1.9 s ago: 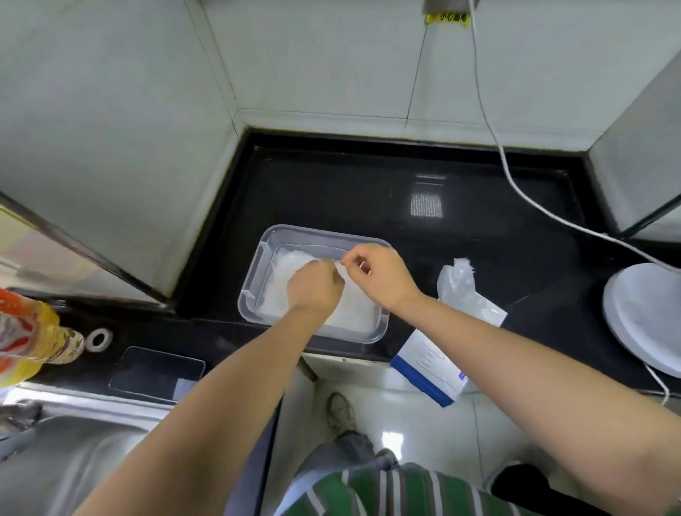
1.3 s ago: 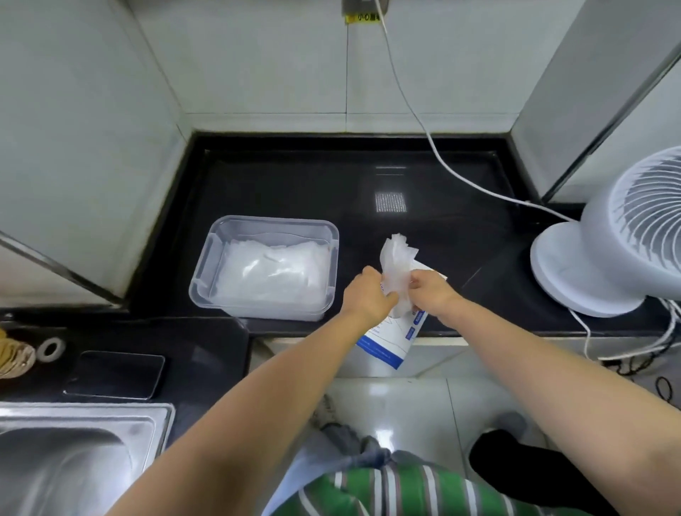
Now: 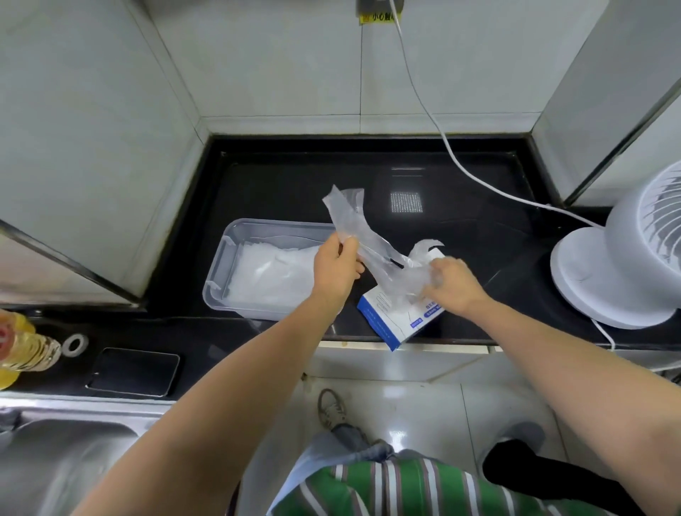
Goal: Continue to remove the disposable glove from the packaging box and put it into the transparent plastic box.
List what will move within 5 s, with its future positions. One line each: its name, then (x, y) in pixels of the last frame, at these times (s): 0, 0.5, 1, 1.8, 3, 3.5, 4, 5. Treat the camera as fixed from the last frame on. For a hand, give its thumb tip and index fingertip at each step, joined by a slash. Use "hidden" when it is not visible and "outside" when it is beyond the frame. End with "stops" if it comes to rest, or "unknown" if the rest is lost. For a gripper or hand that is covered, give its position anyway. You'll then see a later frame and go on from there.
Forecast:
white and blue glove packaging box: (404, 303) (413, 293) stops
clear disposable glove: (369, 245) (336, 253) (310, 252) (286, 266) (286, 274) (277, 274) stops
clear disposable glove: (426, 252) (426, 252) (426, 252) (426, 252) (426, 252) (414, 269) (425, 272) (367, 240)
left hand: (347, 240)/(357, 247) (311, 229)/(327, 244) (284, 245)/(282, 251) (246, 245)/(244, 235) (285, 278)/(278, 262) (365, 258)/(365, 261) (410, 271)/(406, 271) (324, 233)/(337, 227)
right hand: (426, 288)/(428, 281) (329, 252)/(342, 255) (325, 236)/(325, 234) (288, 275)/(277, 255) (292, 281)/(291, 263) (425, 255)/(419, 257) (424, 276)/(423, 280) (434, 230)/(429, 224)

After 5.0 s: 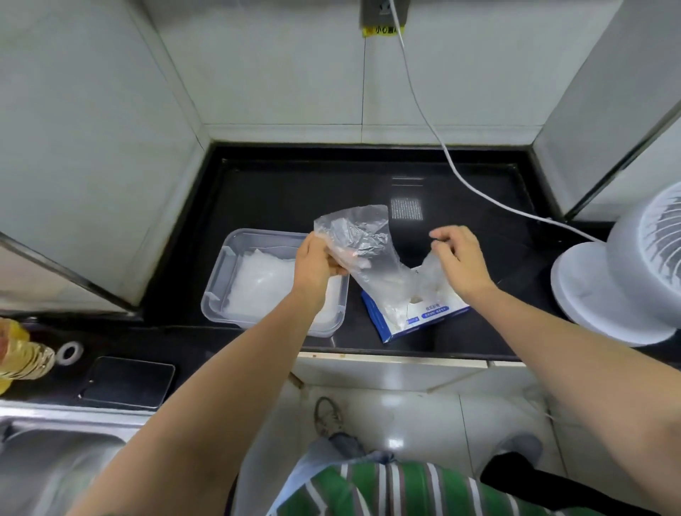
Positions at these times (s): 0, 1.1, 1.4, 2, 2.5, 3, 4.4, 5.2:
clear disposable glove: (367, 253) (289, 277) (275, 277) (280, 282) (282, 284) (281, 284) (281, 284) hidden
clear disposable glove: (430, 277) (430, 277) (430, 277) (430, 277) (430, 277) (430, 277) (387, 255) (319, 264)
left hand: (323, 245)/(337, 239) (278, 255)/(256, 255) (244, 262)/(246, 269) (269, 304)/(273, 275) (277, 318)/(277, 270) (288, 284)/(279, 277) (368, 256)/(374, 260) (247, 221)/(296, 237)
right hand: (434, 244)/(429, 238) (294, 253)/(300, 252) (278, 245)/(270, 238) (303, 307)/(287, 277) (321, 312)/(295, 268) (299, 267)/(289, 260) (408, 257)/(399, 248) (330, 252)/(339, 255)

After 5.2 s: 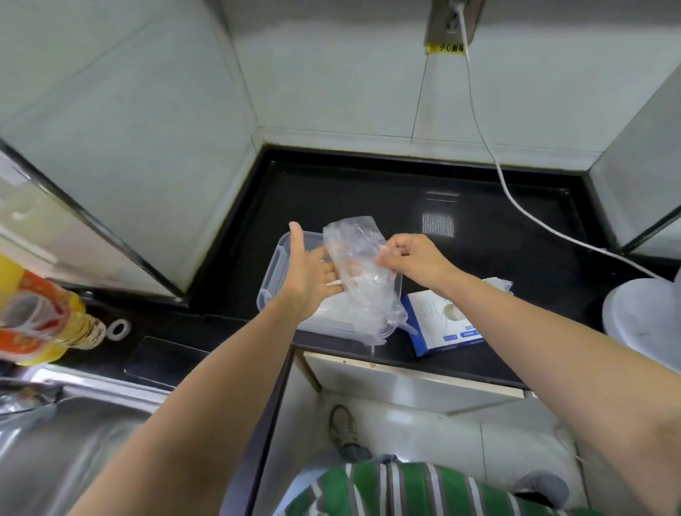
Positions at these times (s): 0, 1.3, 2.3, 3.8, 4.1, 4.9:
clear disposable glove: (364, 271) (327, 276) (332, 284) (321, 286) stops
clear disposable glove: (495, 287) (495, 287) (495, 287) (495, 297) (476, 272) (387, 273)
left hand: (303, 223)/(345, 243) (295, 247)/(288, 264) (319, 302)/(322, 273) (410, 298)/(388, 292) (411, 293)/(389, 289) (374, 252)/(388, 255)
right hand: (376, 261)/(385, 264) (346, 260)/(345, 258) (334, 309)/(336, 273) (486, 291)/(518, 290) (484, 256)/(485, 266) (392, 245)/(385, 255)

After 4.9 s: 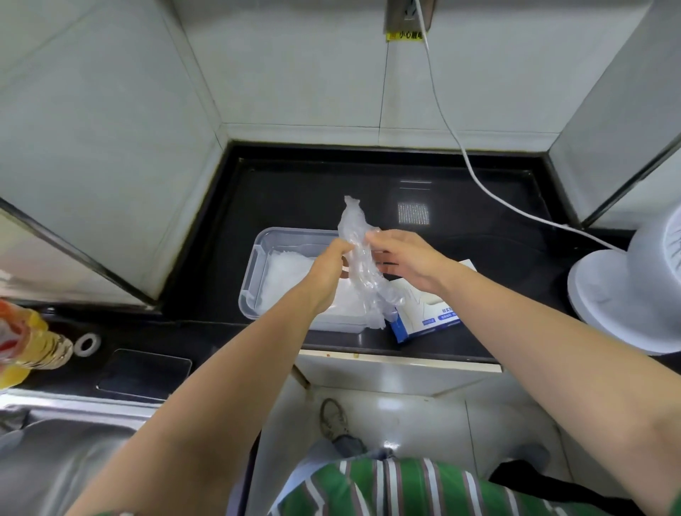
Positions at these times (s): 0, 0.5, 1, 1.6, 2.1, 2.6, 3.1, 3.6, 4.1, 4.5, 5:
clear disposable glove: (363, 263) (348, 260) (341, 272) (334, 255) (320, 274) (321, 284) stops
left hand: (349, 243)/(363, 245) (341, 255)/(343, 256) (325, 264)/(327, 266) (305, 251)/(307, 253) (309, 250)/(306, 260) (288, 254)/(278, 252) (314, 302)/(309, 267) (317, 315)/(308, 271) (328, 272)/(321, 272) (390, 288)/(367, 277) (392, 278)/(376, 257)
right hand: (365, 235)/(359, 246) (363, 246)/(369, 247) (376, 250)/(384, 249) (357, 250)/(360, 255) (338, 252)/(337, 254) (322, 252)/(318, 249) (315, 307)/(314, 280) (332, 316)/(328, 277) (358, 244)/(355, 250) (426, 297)/(431, 301) (427, 295)/(427, 299)

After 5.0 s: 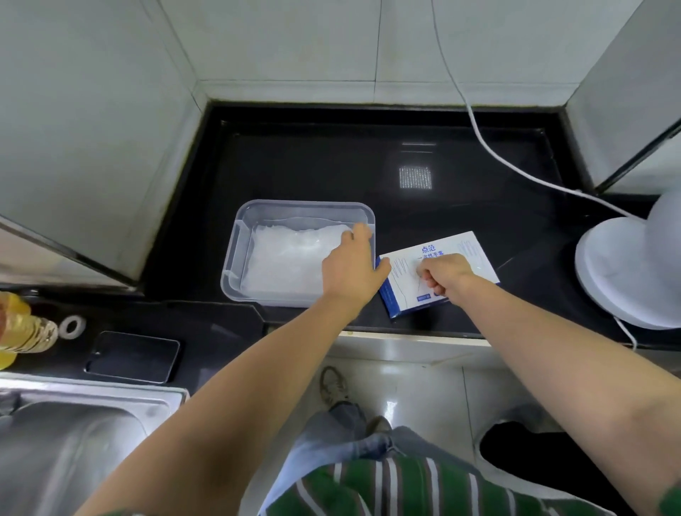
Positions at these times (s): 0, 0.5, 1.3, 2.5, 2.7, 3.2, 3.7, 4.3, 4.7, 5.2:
white and blue glove packaging box: (436, 273) (437, 280) (434, 288) stops
clear disposable glove: hidden (442, 276) (461, 257) (360, 229) (358, 232) (371, 211) (367, 206) (400, 216) (363, 234) (326, 228)
left hand: (385, 254)/(367, 232) (415, 313)/(411, 279) (431, 239)/(431, 253) (319, 196)/(330, 220) (347, 229)/(344, 234) (305, 223)/(304, 234) (386, 202)/(370, 223) (306, 226)/(300, 236) (366, 177)/(369, 193) (301, 221)/(314, 218)
right hand: (424, 271)/(423, 276) (454, 269)/(439, 275) (479, 243)/(468, 244) (412, 203)/(391, 215) (406, 203)/(388, 216) (429, 193)/(411, 209) (421, 182)/(400, 194) (463, 193)/(443, 205) (365, 172)/(338, 194) (330, 208)/(328, 217)

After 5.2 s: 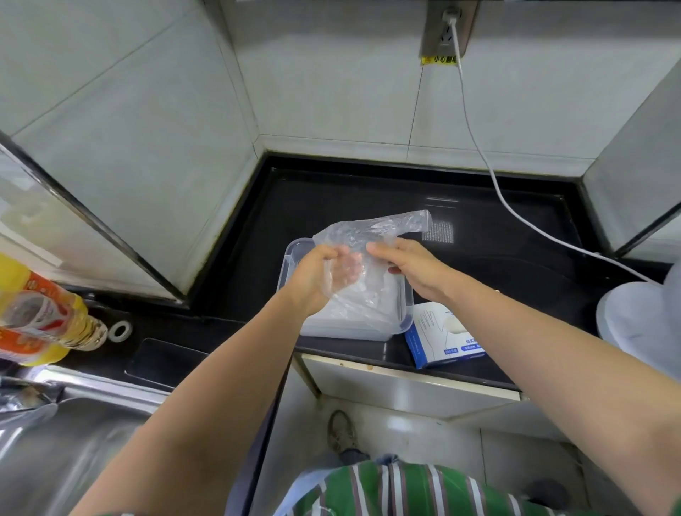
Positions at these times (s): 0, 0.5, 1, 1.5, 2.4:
clear disposable glove: (364, 261) (352, 282) (350, 290) (346, 290) (350, 275)
left hand: (341, 254)/(352, 252) (312, 249)/(314, 260) (319, 259)/(313, 231) (341, 318)/(329, 270) (399, 306)/(383, 295)
right hand: (368, 245)/(364, 253) (380, 257)/(390, 258) (352, 288)/(349, 269) (365, 320)/(359, 276) (416, 251)/(414, 265)

